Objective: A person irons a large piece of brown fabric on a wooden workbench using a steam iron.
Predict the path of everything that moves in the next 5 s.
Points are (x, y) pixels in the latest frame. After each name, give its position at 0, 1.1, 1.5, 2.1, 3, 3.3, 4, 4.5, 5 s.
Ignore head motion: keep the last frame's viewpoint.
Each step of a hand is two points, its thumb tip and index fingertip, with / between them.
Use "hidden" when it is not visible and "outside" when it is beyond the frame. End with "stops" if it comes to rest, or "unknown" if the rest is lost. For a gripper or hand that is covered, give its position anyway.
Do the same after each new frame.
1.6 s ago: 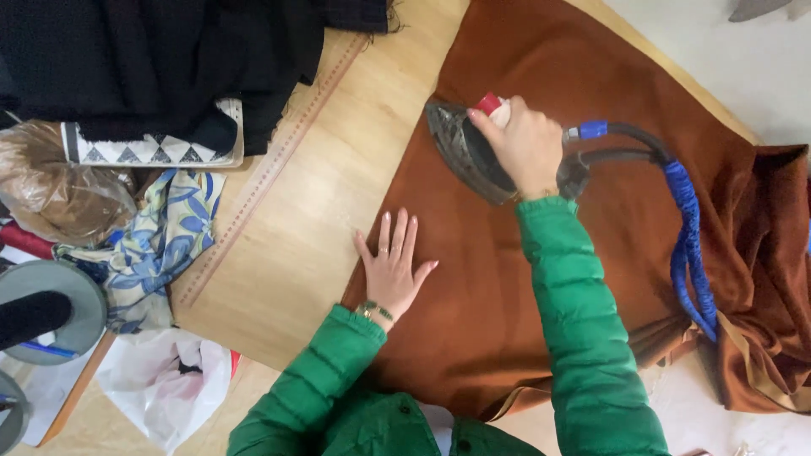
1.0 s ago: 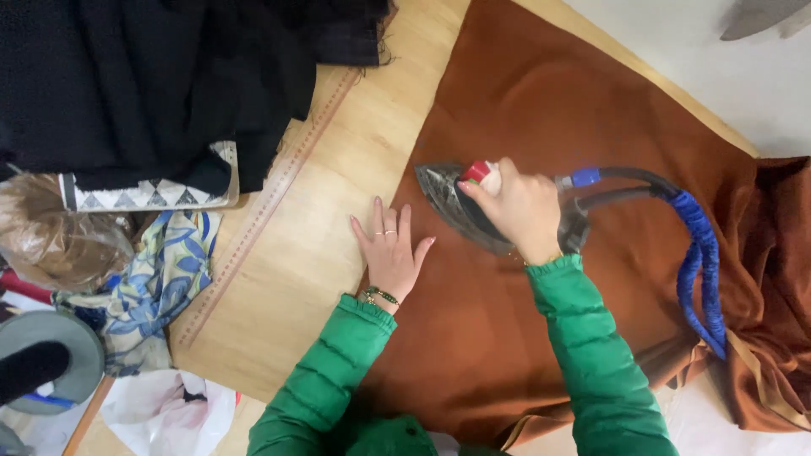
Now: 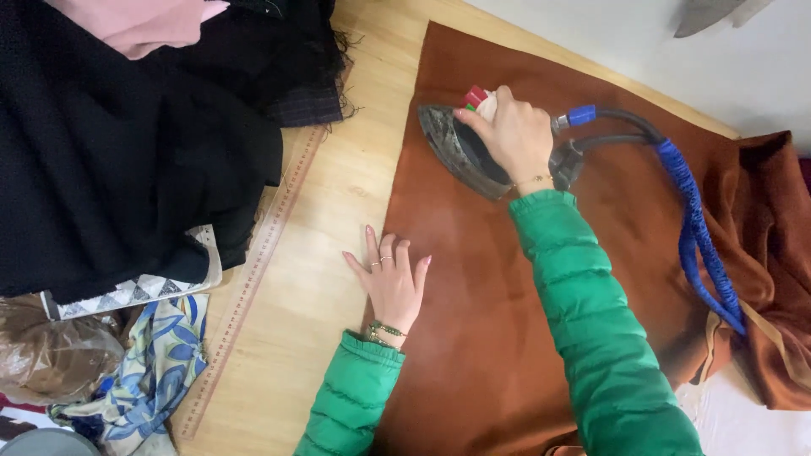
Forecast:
steam iron with blue hose: (488, 152) (487, 91) (491, 82) (469, 195) (509, 111) (497, 89) (491, 228) (475, 215) (497, 152)
left hand: (430, 258)/(405, 242) (425, 253)/(407, 241) (424, 251)/(408, 242) (424, 255)/(407, 244) (434, 261)/(409, 227) (435, 259)/(409, 225) (429, 262)/(425, 258) (431, 260)/(425, 254) (427, 253)/(415, 246)
right hand: (455, 115)/(499, 113) (463, 29)/(501, 46) (466, 23)/(507, 40) (435, 169)/(478, 161) (489, 55)/(529, 70) (475, 30)/(513, 47) (459, 227)/(497, 207) (440, 214)/(477, 193) (463, 122)/(505, 112)

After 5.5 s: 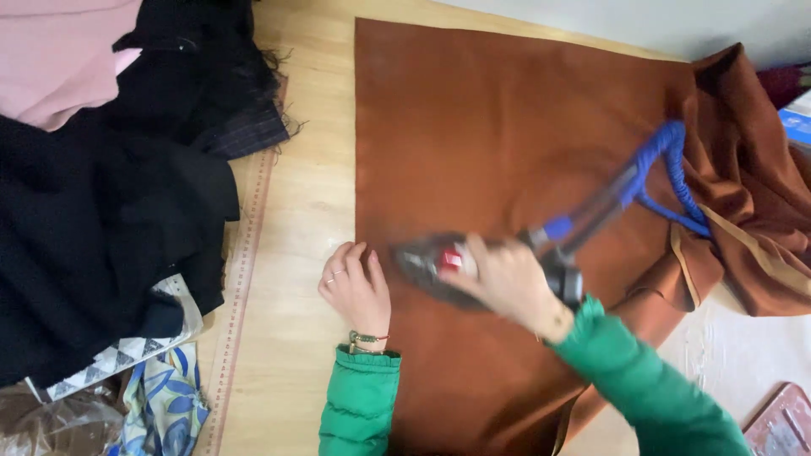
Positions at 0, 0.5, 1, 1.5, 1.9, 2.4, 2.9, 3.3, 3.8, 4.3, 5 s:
steam iron with blue hose: (479, 271) (525, 237) (504, 92) (463, 102) (421, 74) (477, 81) (508, 124) (429, 144) (430, 143) (441, 84) (562, 138)
left hand: (372, 254)/(363, 246) (414, 264)/(390, 232) (412, 263)/(387, 232) (411, 260)/(384, 230) (409, 260)/(381, 229) (407, 221)/(380, 192) (384, 183)/(368, 159) (356, 177)/(352, 165) (372, 180)/(365, 163) (376, 183)/(369, 166) (382, 184)/(370, 167)
right hand: (443, 276)/(474, 256) (493, 237)/(515, 218) (474, 40)/(507, 53) (424, 65)/(463, 54) (385, 15)/(423, 27) (447, 23)/(486, 43) (474, 90)/(514, 84) (387, 114)/(425, 104) (390, 115)/(433, 103) (410, 22)/(449, 35) (543, 89)/(572, 101)

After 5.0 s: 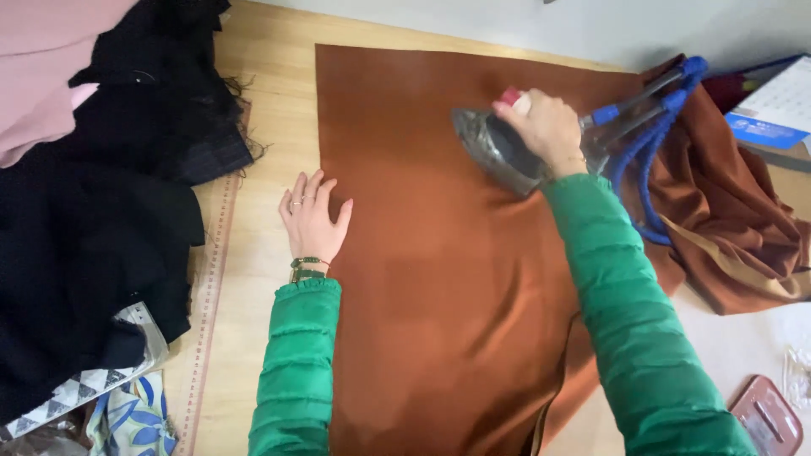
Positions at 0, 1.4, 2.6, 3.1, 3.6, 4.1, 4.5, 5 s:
steam iron with blue hose: (517, 149) (567, 265) (612, 346) (564, 263) (570, 396) (575, 449) (564, 415) (537, 366)
left hand: (347, 200)/(334, 184) (601, 394)/(588, 387) outside/(623, 419) outside/(582, 425) outside outside outside outside
right hand: (495, 104)/(525, 115) (533, 250)/(563, 229) (588, 362)/(607, 329) (532, 250)/(558, 228) (538, 415)/(562, 377) outside/(569, 429) (524, 416)/(557, 381) (495, 360)/(529, 332)

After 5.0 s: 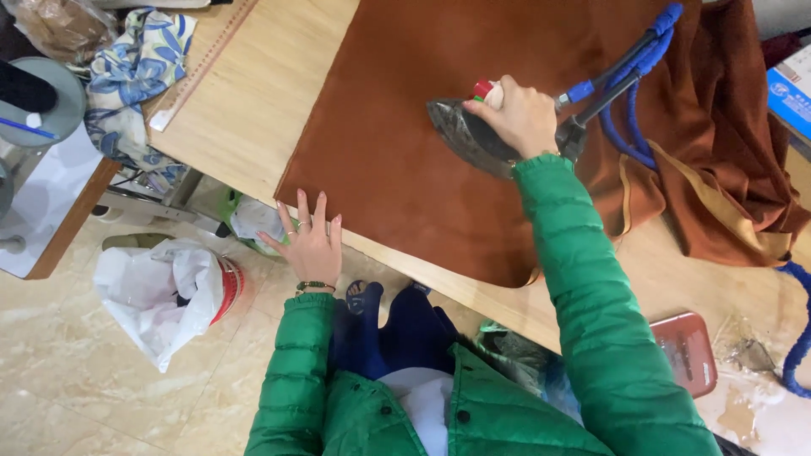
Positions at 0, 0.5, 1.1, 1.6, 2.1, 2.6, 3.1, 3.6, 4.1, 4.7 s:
steam iron with blue hose: (497, 136) (472, 246) (450, 253) (428, 252) (384, 244) (355, 239) (290, 221) (288, 223) (336, 164) (612, 327)
large brown fabric: (532, 76) (532, 76) (532, 76) (532, 76) (532, 76) (532, 76) (532, 76) (532, 76) (532, 76) (524, 120)
left hand: (337, 216)/(323, 194) (332, 210)/(320, 195) (321, 214)/(306, 196) (304, 218)/(285, 200) (298, 223)/(282, 202) (284, 227)/(268, 205) (275, 242)/(258, 220) (278, 242)/(263, 222) (302, 242)/(289, 220) (310, 200)/(290, 172)
right hand: (464, 104)/(502, 104) (441, 248)/(474, 236) (439, 256)/(472, 237) (425, 256)/(454, 234) (391, 245)/(423, 227) (368, 236)/(402, 217) (310, 206)/(343, 187) (309, 209)/(345, 187) (326, 149)/(362, 130) (562, 316)/(577, 293)

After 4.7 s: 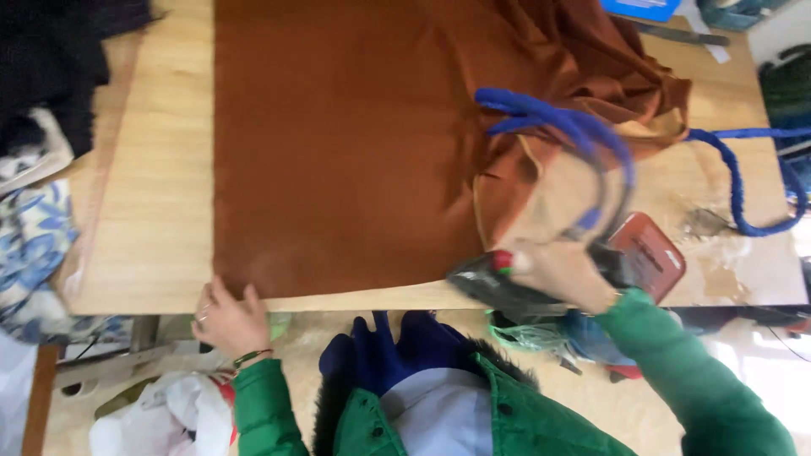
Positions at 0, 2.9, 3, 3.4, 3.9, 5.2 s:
steam iron with blue hose: (532, 281) (629, 214) stops
large brown fabric: (405, 127) (294, 10) (331, 50) (357, 85) (353, 91) (366, 98)
left hand: (251, 290)/(217, 276) outside outside (101, 174)/(102, 176) (135, 205)/(93, 193) (360, 175)/(355, 160)

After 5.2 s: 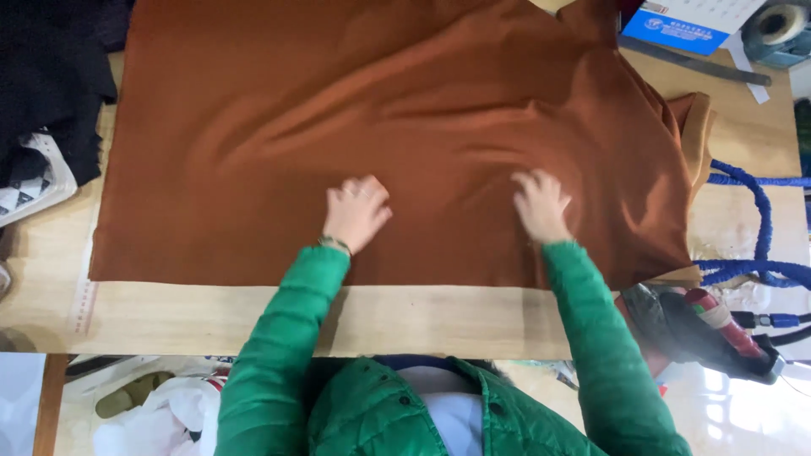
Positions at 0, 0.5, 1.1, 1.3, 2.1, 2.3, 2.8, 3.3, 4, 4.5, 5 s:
large brown fabric: (399, 133) (396, 137) (394, 130) (398, 131) (399, 112) (403, 121) (400, 126) (393, 130) (412, 203) (409, 59) (381, 74)
left hand: (388, 214)/(383, 197) (391, 255)/(388, 234) (357, 178)/(342, 154) (362, 263)/(358, 238) (326, 227)/(322, 227) (309, 264)/(315, 247) (219, 253)/(218, 247) (203, 246)/(211, 233) (85, 282)/(41, 252) outside unknown
right hand: (518, 199)/(515, 177) (494, 244)/(497, 218) (513, 180)/(522, 152) (500, 270)/(500, 226) (550, 226)/(548, 212) (529, 271)/(530, 243) (561, 257)/(559, 231) (558, 256)/(559, 236) (753, 333)/(743, 314) (776, 12)/outside (727, 159)/(729, 128)

